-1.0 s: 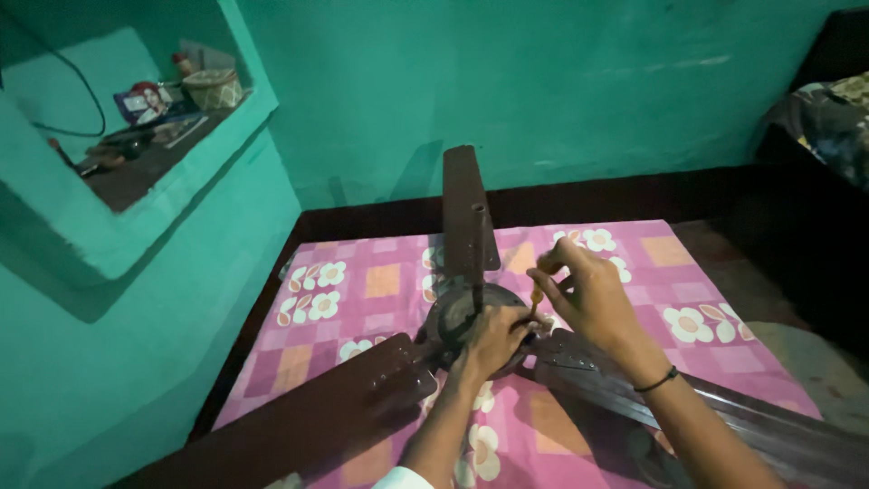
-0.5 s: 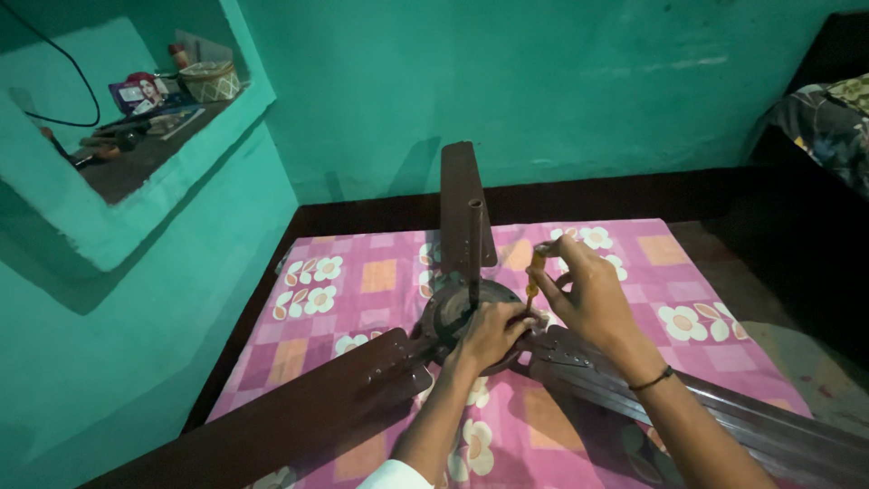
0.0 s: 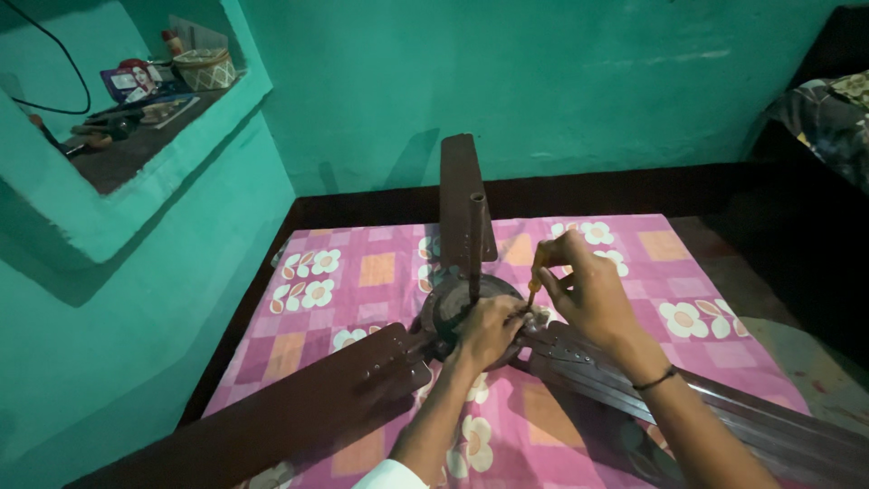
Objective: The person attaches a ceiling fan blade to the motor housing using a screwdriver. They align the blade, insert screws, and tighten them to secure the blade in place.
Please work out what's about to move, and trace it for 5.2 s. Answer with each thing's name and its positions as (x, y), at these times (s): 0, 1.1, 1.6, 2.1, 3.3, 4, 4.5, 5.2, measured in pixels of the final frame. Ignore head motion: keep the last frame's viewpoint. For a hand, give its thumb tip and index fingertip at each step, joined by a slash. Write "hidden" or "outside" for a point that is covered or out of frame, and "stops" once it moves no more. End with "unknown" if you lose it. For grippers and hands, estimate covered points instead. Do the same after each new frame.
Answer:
yellow-handled screwdriver: (535, 280) (533, 294) (530, 293) (530, 297) (525, 295) (533, 298) (538, 297) (521, 302)
left hand: (527, 313)/(534, 302) (523, 330)/(529, 318) (520, 331)/(526, 325) (517, 331)/(525, 325) (521, 331)/(525, 323) (523, 332)/(533, 333) (516, 330)/(522, 323) (432, 359)/(415, 328)
right hand: (539, 271)/(550, 251) (533, 285)/(550, 267) (534, 283)/(547, 263) (526, 283)/(548, 270) (528, 284)/(541, 267) (524, 286)/(549, 274) (546, 271)/(565, 261) (529, 282)/(540, 251)

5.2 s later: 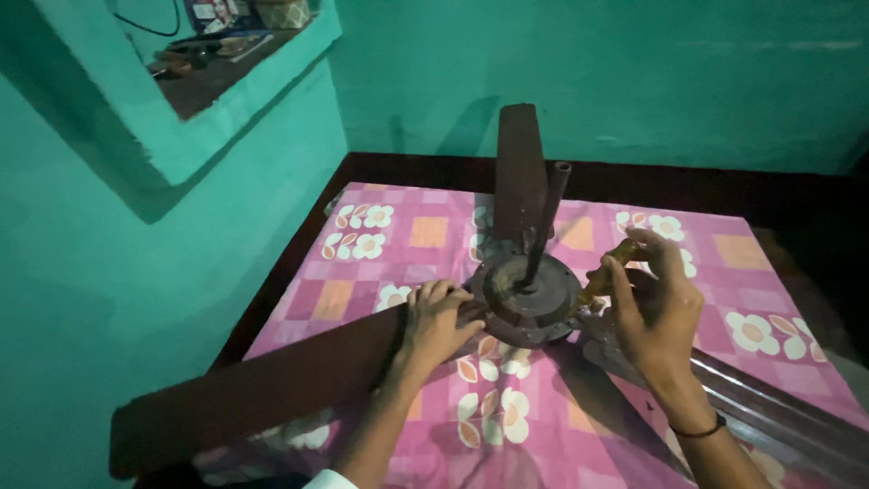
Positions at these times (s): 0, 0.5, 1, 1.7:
yellow-handled screwdriver: (597, 281) (532, 278) (515, 278) (508, 281)
left hand: (481, 326)/(468, 293) (495, 332)/(481, 301) (494, 317)/(495, 307) (499, 319)/(497, 312)
right hand: (611, 263)/(629, 231) (552, 259)/(560, 233) (531, 261)/(525, 229) (509, 264)/(523, 242)

